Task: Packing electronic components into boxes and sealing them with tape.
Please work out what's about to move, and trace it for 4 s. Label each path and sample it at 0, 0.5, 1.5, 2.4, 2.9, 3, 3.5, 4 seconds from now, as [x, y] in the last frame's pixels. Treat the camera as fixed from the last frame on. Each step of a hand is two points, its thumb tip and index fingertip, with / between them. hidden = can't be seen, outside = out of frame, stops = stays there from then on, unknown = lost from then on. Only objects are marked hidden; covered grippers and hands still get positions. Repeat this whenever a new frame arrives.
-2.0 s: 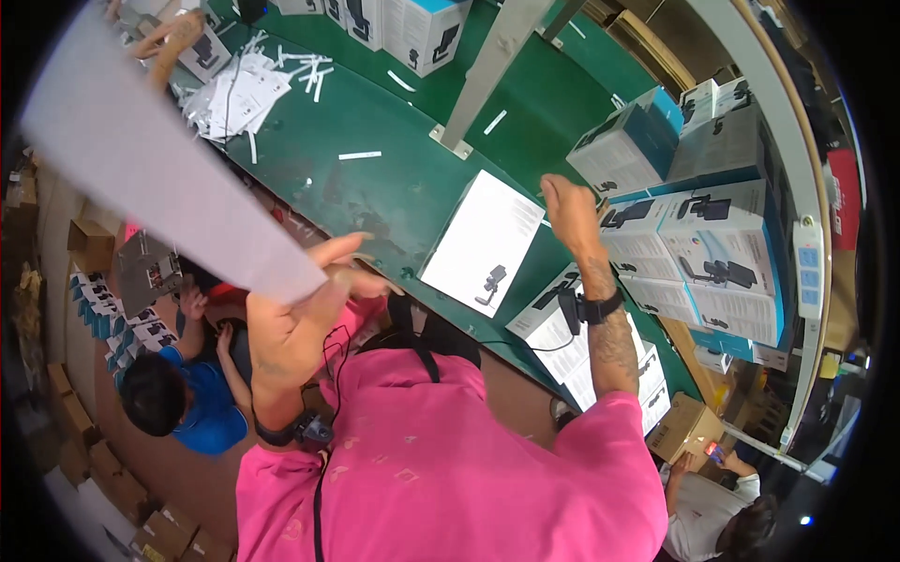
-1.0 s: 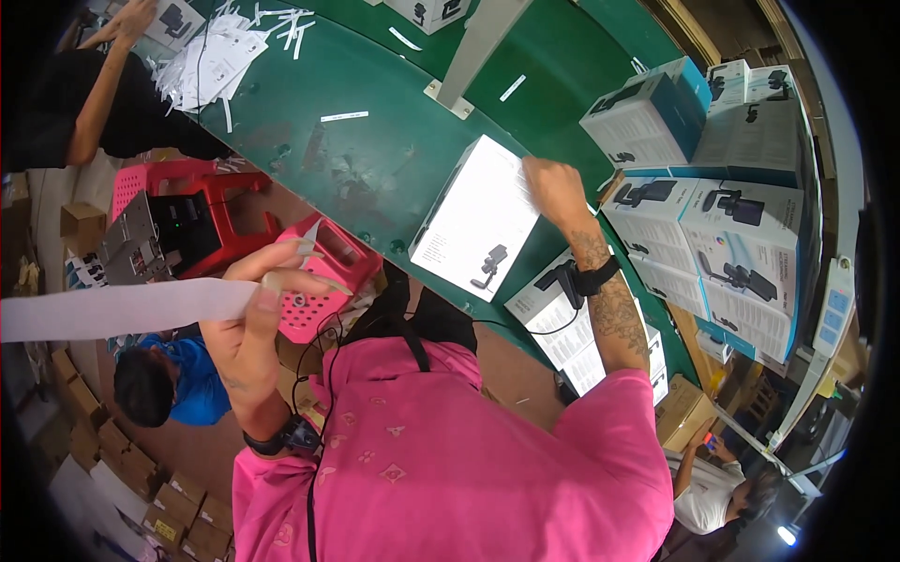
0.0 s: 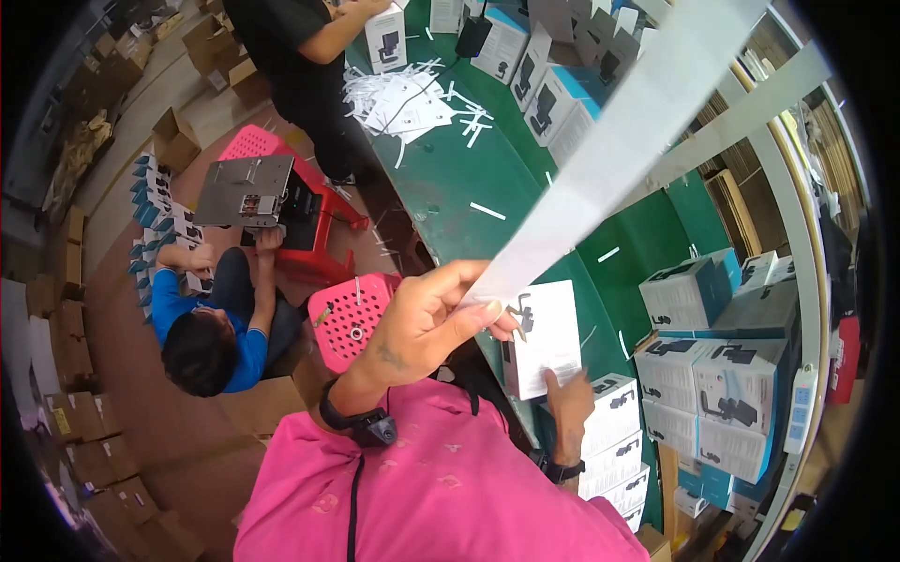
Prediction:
white sticker backing strip: [612, 162] [623, 202] [668, 248] [678, 200] [677, 156] [675, 160] [664, 158] [713, 161]
left hand: [486, 305]/[505, 288] [517, 342]/[551, 335] [534, 390]/[591, 357] [561, 339]/[602, 305] [559, 322]/[597, 280] [551, 320]/[605, 283] [564, 308]/[608, 291] [578, 307]/[625, 297]
right hand: [548, 371]/[576, 371] [603, 336]/[668, 243] [713, 317]/[814, 247] [654, 290]/[799, 176] [643, 309]/[662, 271] [653, 313]/[670, 274] [658, 309]/[679, 257] [687, 308]/[709, 265]

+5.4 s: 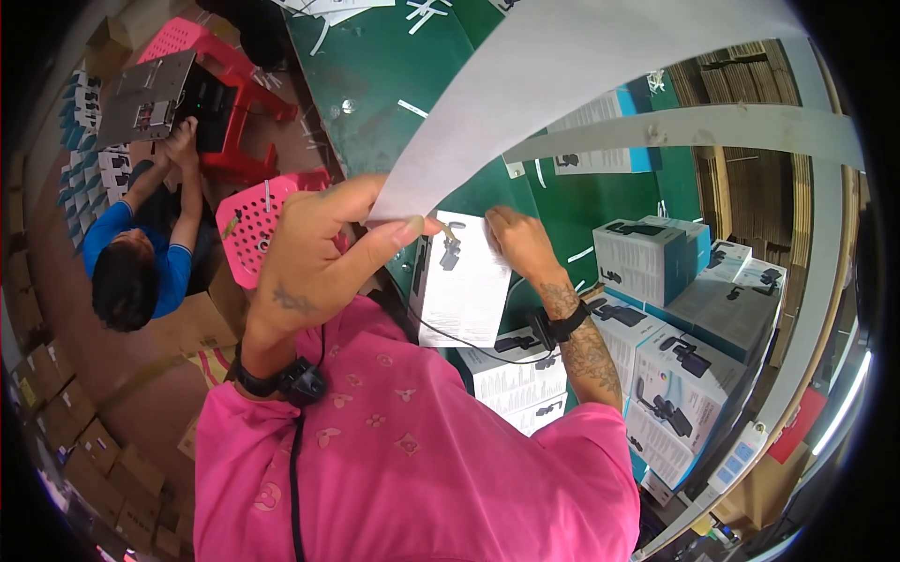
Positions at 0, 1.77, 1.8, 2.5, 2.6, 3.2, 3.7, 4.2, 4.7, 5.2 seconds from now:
white sticker backing strip: [520, 84] outside outside outside outside [157, 15] [157, 15] [157, 15] hidden hidden
white and teal microphone box: [464, 281] [500, 306] [501, 307] [496, 316] [496, 316] [496, 333] [518, 358] [525, 411] stops
white and teal microphone box: [598, 140] [598, 140] [598, 140] [598, 140] [598, 140] [598, 140] [598, 140] [615, 191] [503, 289] [493, 284]
left hand: [411, 226]/[423, 206] [361, 184]/[382, 148] [354, 188]/[376, 151] [403, 148]/[410, 119] [381, 148]/[369, 114] [477, 333]/[484, 299] [494, 364]/[491, 345] outside unknown
right hand: [500, 231]/[495, 219] [494, 284]/[517, 271] [492, 286]/[514, 272] [500, 442]/[494, 473] [491, 469]/[461, 475] [510, 479]/[504, 466] [571, 349]/[601, 341] [612, 200]/[660, 183] [543, 285]/[559, 235] unknown

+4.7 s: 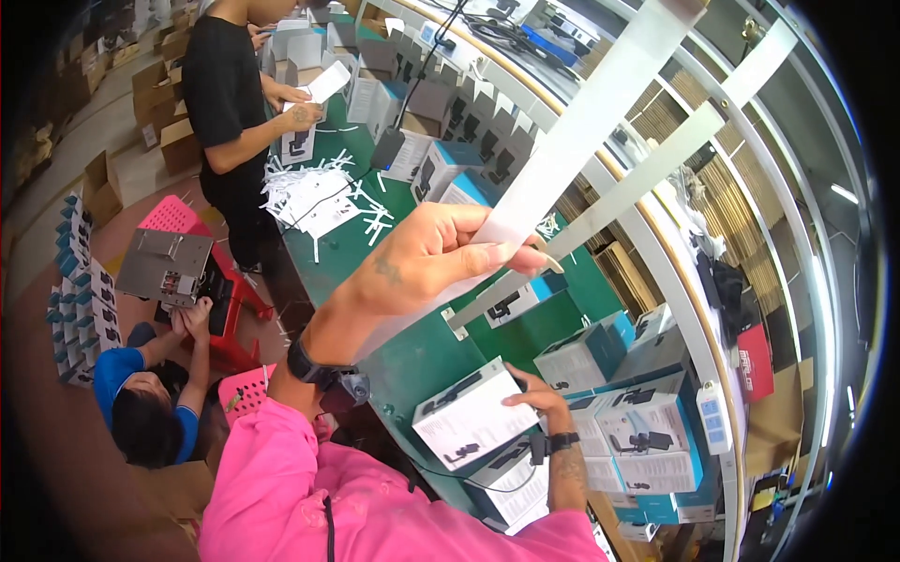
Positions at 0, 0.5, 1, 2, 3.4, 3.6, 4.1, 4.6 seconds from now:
white sticker backing strip: [577, 133] [550, 193] [539, 198] [508, 237] [493, 244] [523, 217] [586, 205] [430, 229]
left hand: [508, 257]/[531, 241] [503, 319]/[539, 300] [493, 362]/[515, 351] [490, 357]/[537, 327] [519, 343]/[528, 326] [530, 336]/[529, 337] [492, 345]/[530, 334] [405, 311]/[406, 273]
right hand: [504, 404]/[505, 369] [571, 314]/[604, 287] [535, 343]/[540, 304] [579, 348]/[593, 330] [563, 344]/[581, 322] [570, 331]/[592, 308] [580, 351]/[578, 317] [573, 352]/[574, 346]

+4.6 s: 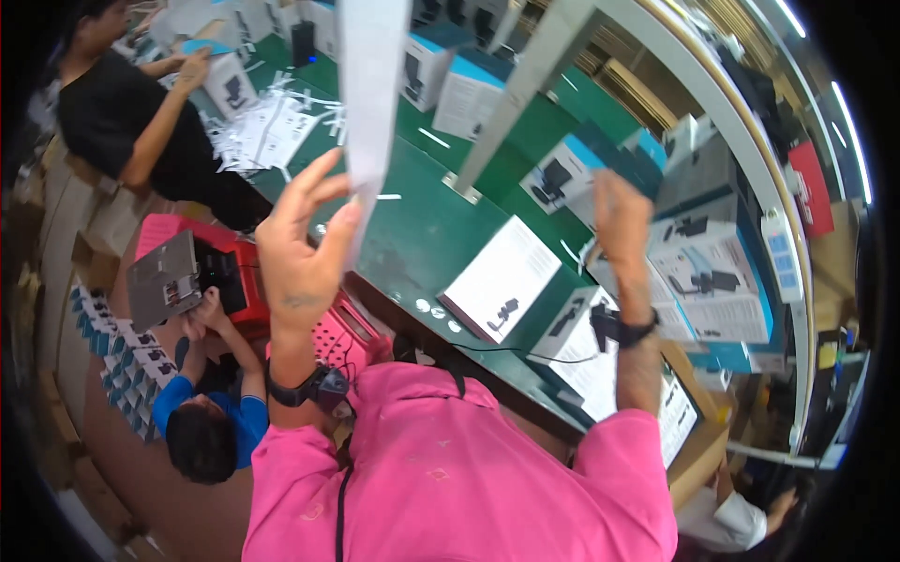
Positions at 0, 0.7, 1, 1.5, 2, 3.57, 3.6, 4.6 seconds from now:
white sticker backing strip: [373, 98] [279, 170] [291, 163] [329, 167] [434, 108] [514, 56] [525, 54] outside
white and teal microphone box: [501, 278] [496, 282] [493, 281] [497, 287] [481, 308] stops
left hand: [351, 203]/[335, 158] [381, 276]/[386, 263] [379, 280]/[384, 264] [370, 276]/[374, 258] [390, 272]/[408, 257] [355, 290]/[458, 273] [354, 297]/[459, 282] [313, 112]/[406, 38]
right hand: [600, 183]/[599, 176] [547, 243]/[547, 248] [527, 257]/[535, 250] [507, 276]/[550, 261] [489, 274]/[491, 252] [496, 140]/outside [492, 134]/outside [530, 100]/outside

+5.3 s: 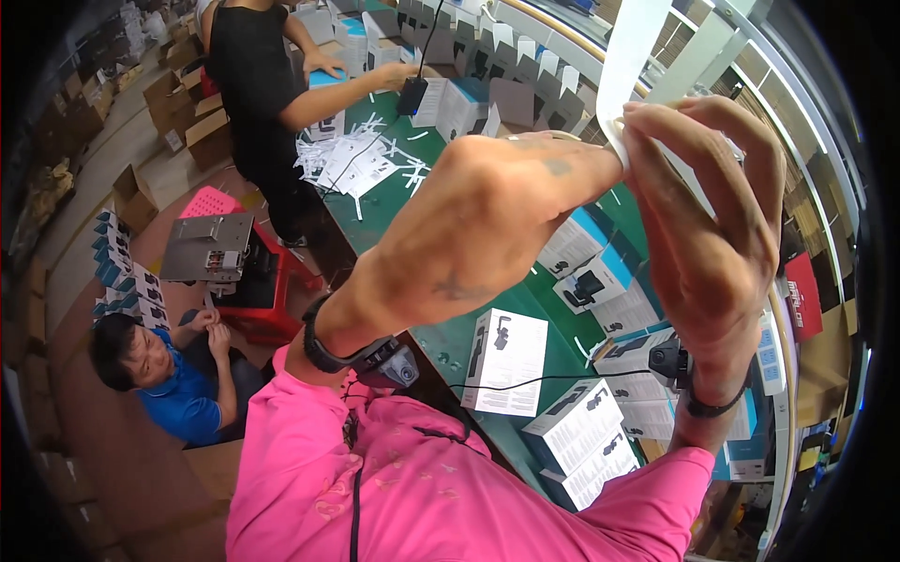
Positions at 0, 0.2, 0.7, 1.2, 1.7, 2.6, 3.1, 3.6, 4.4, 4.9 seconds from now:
white sticker backing strip: [626, 63] [665, 113] [452, 225] [472, 230] [474, 222] [374, 87] stops
white and teal microphone box: [593, 278] [593, 278] [593, 278] [593, 278] [593, 278] [613, 268] [655, 318] [641, 480] [514, 239] [448, 268]
white and teal microphone box: [572, 242] [572, 242] [572, 242] [572, 242] [572, 242] [622, 234] [649, 293] [680, 314] [426, 195] [414, 211]
left hand: [567, 202]/[605, 173] [571, 187]/[599, 155] [411, 295]/[411, 277] [419, 312]/[419, 297] [415, 315]/[414, 301] [557, 244]/[596, 214] [558, 285]/[609, 238] [535, 313]/[555, 206] [430, 213]/[410, 161] [423, 202]/[435, 191]
right hand: [656, 179]/[643, 137] [709, 170]/[702, 131] [537, 316]/[536, 309] [530, 330]/[525, 320] [501, 353]/[517, 327] [577, 259]/[621, 277] [593, 319]/[654, 330] [625, 544]/[653, 542] [518, 288]/[566, 241] [489, 257]/[485, 243]

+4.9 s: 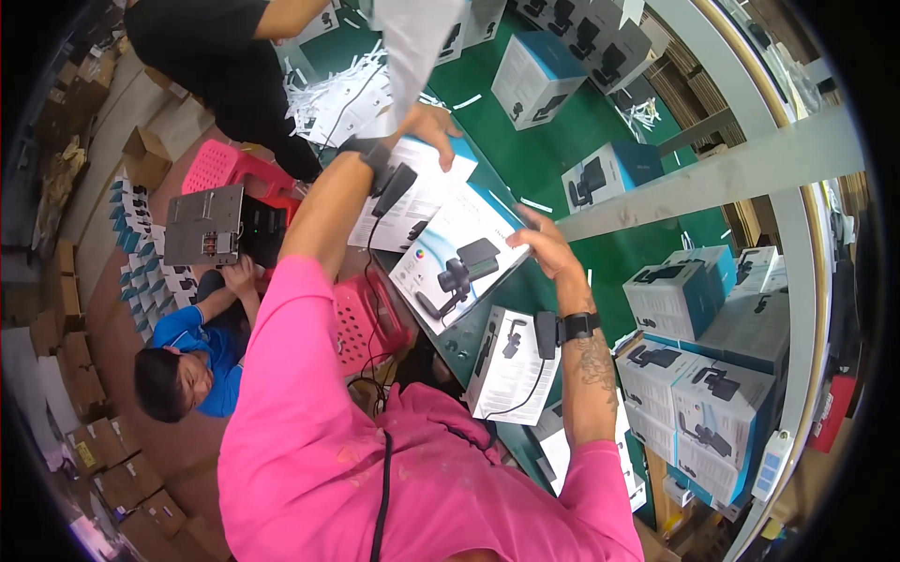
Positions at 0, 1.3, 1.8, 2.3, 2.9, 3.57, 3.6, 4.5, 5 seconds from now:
white and teal microphone box: [457, 260] [469, 264] [487, 252] [461, 223] [498, 198] [455, 205] stops
white and teal microphone box: [412, 194] [445, 177] [445, 177] [433, 173] [448, 161] [431, 160] stops
left hand: [432, 170]/[453, 146] [421, 280]/[400, 269] [483, 208]/[458, 171] [441, 153]/[419, 145] [487, 157]/[448, 126] [547, 206]/[522, 211] [545, 211]/[517, 217] [535, 438]/[533, 426] [529, 427]/[519, 442]
right hand: [512, 241]/[514, 212] [544, 244]/[526, 240] [471, 267]/[505, 258] [457, 230]/[491, 228] [470, 222]/[468, 227] [530, 255]/[522, 254] [533, 257]/[520, 256] [576, 233]/[545, 220] [530, 226]/[509, 214]

